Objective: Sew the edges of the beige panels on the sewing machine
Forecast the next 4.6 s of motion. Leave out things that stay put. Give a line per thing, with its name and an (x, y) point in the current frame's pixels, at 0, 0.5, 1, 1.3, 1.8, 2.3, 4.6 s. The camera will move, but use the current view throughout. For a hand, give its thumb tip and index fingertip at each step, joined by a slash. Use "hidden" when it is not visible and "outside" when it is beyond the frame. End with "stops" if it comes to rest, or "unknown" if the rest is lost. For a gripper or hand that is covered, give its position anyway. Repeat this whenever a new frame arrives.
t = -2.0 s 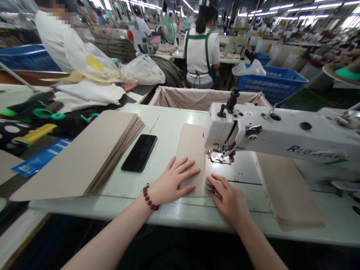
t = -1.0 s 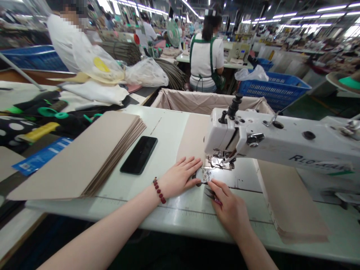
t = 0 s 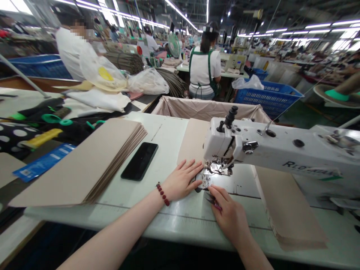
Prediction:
beige panel: (193, 143) (192, 144) (192, 144) (184, 172) (180, 232) (189, 240) hidden
thread snips: (213, 201) (214, 202) (213, 201) (214, 202) (260, 254) (250, 260) (262, 238)
left hand: (202, 182)/(206, 166) (201, 182)/(206, 167) (201, 183)/(202, 165) (191, 175)/(190, 164) (184, 225)/(199, 213) (195, 229)/(206, 214) outside
right hand: (217, 204)/(209, 188) (217, 204)/(208, 189) (215, 204)/(209, 190) (217, 206)/(209, 194) (257, 259)/(252, 260) outside/(248, 268) (252, 238)/(242, 228)

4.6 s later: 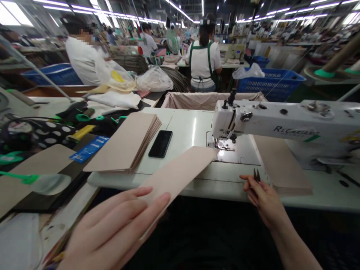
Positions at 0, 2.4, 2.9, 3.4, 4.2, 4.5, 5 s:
beige panel: (172, 176) (126, 137) stops
beige panel: (280, 162) hidden hidden hidden (199, 187) stops
thread snips: (257, 178) hidden hidden hidden (218, 167) stops
left hand: (153, 215)/(166, 198) (125, 162)/(132, 149) (131, 169)/(134, 152) (162, 171)/(168, 154) (206, 180)/(209, 163) (206, 174)/(210, 159) (206, 172)/(211, 157)

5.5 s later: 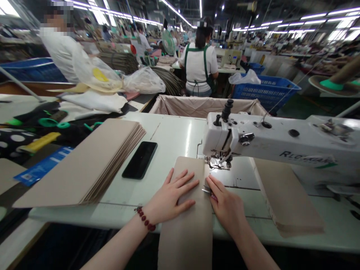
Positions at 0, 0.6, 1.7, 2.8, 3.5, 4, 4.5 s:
beige panel: (188, 211) (187, 193) (189, 161) (191, 140) (191, 140) (193, 140) (191, 152)
left hand: (194, 202)/(199, 181) (193, 202)/(200, 183) (197, 201)/(202, 181) (203, 179)/(206, 162) (203, 179)/(206, 161) (203, 179)/(207, 162) (199, 172)/(198, 159)
right hand: (215, 195)/(207, 178) (215, 197)/(208, 180) (216, 197)/(208, 182) (217, 197)/(208, 182) (216, 196)/(208, 183) (214, 195)/(208, 182) (215, 197)/(209, 186)

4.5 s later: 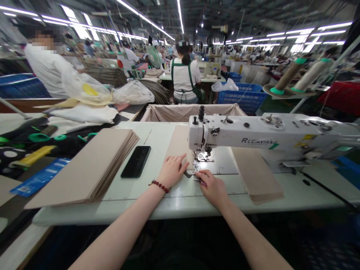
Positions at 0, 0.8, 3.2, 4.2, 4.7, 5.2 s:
beige panel: (179, 149) (177, 205) (99, 155) stops
beige panel: (255, 172) (255, 172) (179, 200) (182, 206) (182, 206) (183, 201)
thread snips: (200, 181) (237, 220) (185, 212) (199, 175) stops
left hand: (188, 165)/(186, 155) (187, 193)/(193, 180) (176, 204)/(183, 187) (185, 191)/(188, 171) unknown
right hand: (202, 182)/(196, 174) (233, 221)/(234, 225) (184, 223)/(179, 212) (202, 176)/(195, 166) stops

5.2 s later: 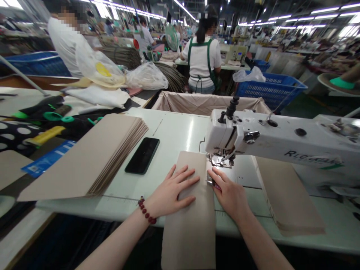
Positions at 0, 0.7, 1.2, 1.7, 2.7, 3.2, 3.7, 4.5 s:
beige panel: (190, 207) (191, 179) (193, 162) (193, 151) (194, 141) (194, 136) (194, 136) (189, 162)
thread snips: (213, 183) (213, 183) (213, 184) (214, 185) (214, 184) (213, 184) (214, 183) (199, 250)
right hand: (216, 184)/(209, 171) (216, 185)/(209, 171) (217, 185)/(209, 171) (217, 184)/(209, 172) (216, 184)/(210, 172) (216, 184)/(210, 172) (217, 185)/(210, 172) (208, 249)/(194, 242)

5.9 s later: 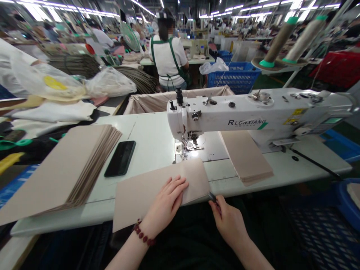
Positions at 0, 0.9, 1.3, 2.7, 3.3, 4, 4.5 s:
beige panel: (162, 192) (163, 189) (160, 210) (54, 166) stops
beige panel: (245, 154) (245, 154) (245, 154) (171, 202) (168, 198) (172, 196) (173, 193)
thread snips: (214, 199) (212, 203) (213, 210) hidden (187, 172) stops
left hand: (180, 194)/(189, 184) (171, 186)/(165, 166) (158, 189)/(154, 193) (179, 192)/(184, 172) (176, 178)/(178, 161) (173, 175)/(177, 160) (172, 173)/(176, 159)
right hand: (213, 204)/(215, 207) (215, 204)/(210, 191) (222, 207)/(211, 201) unknown

